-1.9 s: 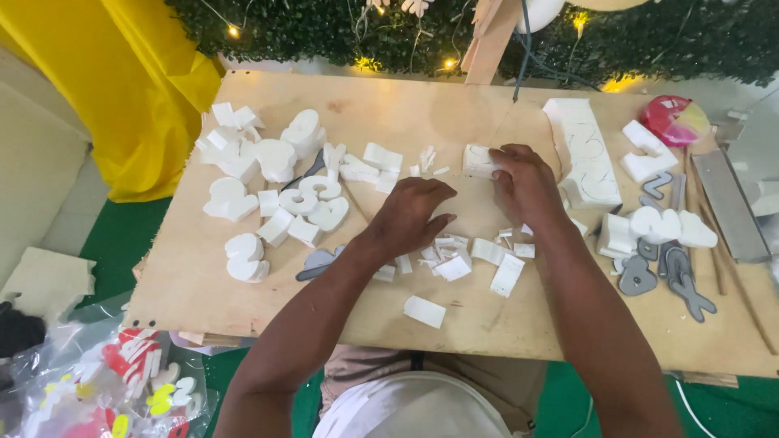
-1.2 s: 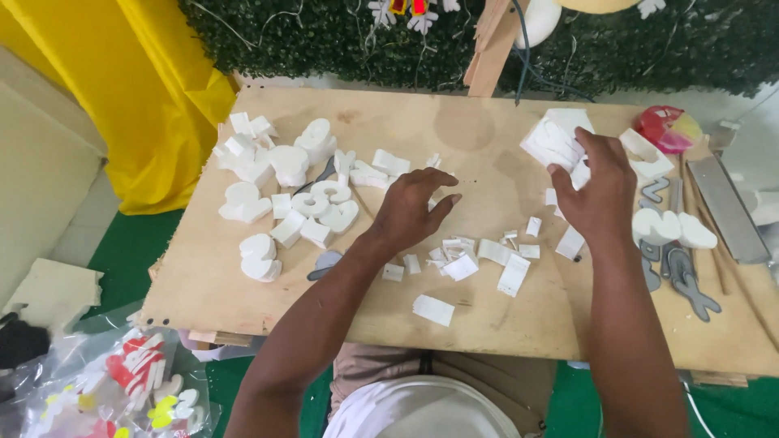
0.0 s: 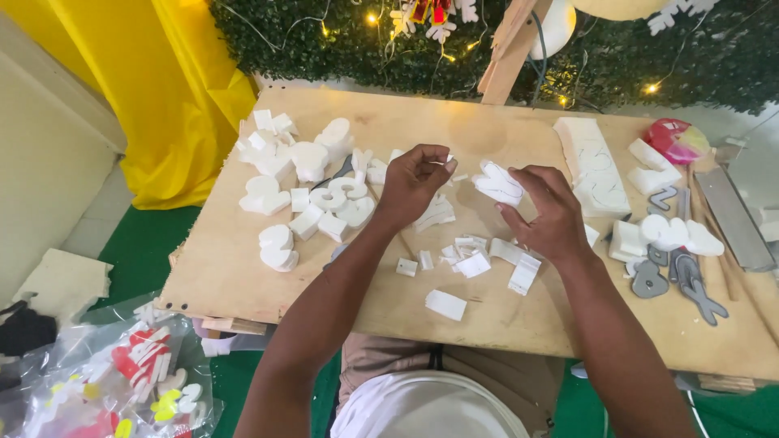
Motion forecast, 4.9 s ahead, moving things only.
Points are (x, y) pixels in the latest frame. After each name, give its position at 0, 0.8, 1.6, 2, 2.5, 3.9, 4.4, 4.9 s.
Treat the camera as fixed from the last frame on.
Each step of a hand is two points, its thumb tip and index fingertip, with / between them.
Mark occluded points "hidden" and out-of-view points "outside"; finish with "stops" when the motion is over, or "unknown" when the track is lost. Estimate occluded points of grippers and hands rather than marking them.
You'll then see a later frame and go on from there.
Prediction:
small white foam block with a traced letter: (499, 184) (501, 179) (482, 181) (482, 181) (483, 184) (484, 180) (494, 182) (492, 188)
left hand: (452, 168)/(447, 156) (471, 206)/(472, 188) (460, 180)/(465, 166) (471, 189)/(468, 163) (468, 185)/(465, 172) (466, 187)/(469, 155) (463, 180)/(464, 167) (470, 191)/(473, 177)
right hand: (502, 202)/(510, 172) (501, 198)/(515, 170) (483, 208)/(496, 176) (485, 208)/(503, 172) (487, 209)/(503, 176) (492, 206)/(499, 173) (518, 191)/(521, 172) (525, 187)/(517, 170)

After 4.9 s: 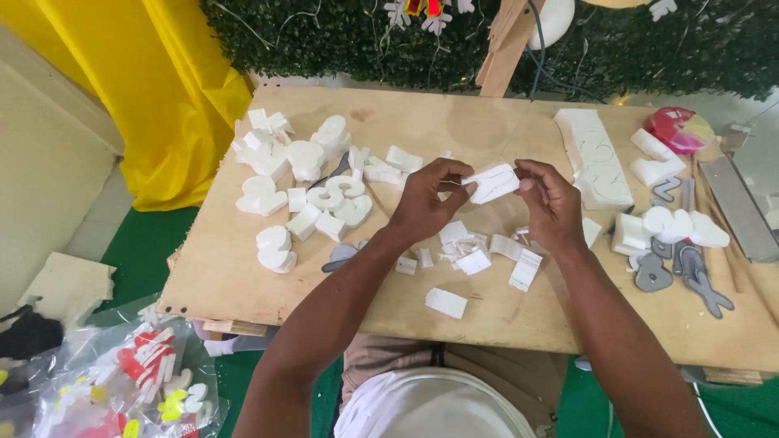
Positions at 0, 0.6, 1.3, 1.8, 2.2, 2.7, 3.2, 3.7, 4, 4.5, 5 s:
small white foam block with a traced letter: (492, 184) (497, 187) (482, 171) (488, 184) (487, 173) (496, 178) (493, 182) (490, 180) (489, 182) (488, 180) (484, 188)
left hand: (470, 188)/(472, 173) (479, 198)/(474, 191) (477, 195)/(465, 148) (472, 192)/(472, 160) (470, 186)/(464, 156) (469, 184)/(469, 170) (478, 198)/(485, 162) (475, 191)/(479, 158) (476, 192)/(476, 160) (471, 188)/(470, 161) (472, 188)/(476, 161)
right hand: (526, 181)/(518, 164) (523, 182)/(523, 161) (499, 194)/(502, 169) (516, 186)/(511, 163) (508, 188)/(512, 159) (522, 181)/(518, 165) (515, 189)/(513, 169) (508, 193)/(513, 163) (497, 200)/(508, 161) (501, 199)/(506, 162) (502, 195)/(490, 174)

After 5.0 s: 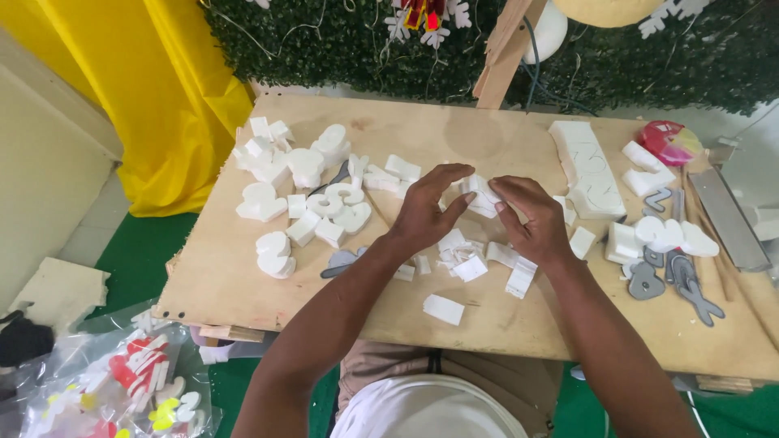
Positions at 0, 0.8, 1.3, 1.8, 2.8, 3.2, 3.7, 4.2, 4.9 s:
small white foam block with a traced letter: (482, 196) (494, 200) (495, 190) (499, 190) (500, 188) (498, 193) (494, 203) stops
left hand: (470, 196)/(474, 169) (470, 201)/(473, 184) (469, 196)/(468, 181) (473, 200)/(472, 187) (472, 208)/(474, 197) (471, 214)/(476, 202) (471, 221)/(478, 204) (476, 235)/(481, 214) (476, 236)/(482, 213)
right hand: (499, 203)/(487, 182) (514, 193)/(511, 175) (504, 201)/(518, 168) (494, 211)/(516, 167) (492, 215)/(516, 166) (503, 221)/(515, 170) (507, 225)/(506, 189) (503, 224)/(498, 195) (503, 224)/(499, 196)

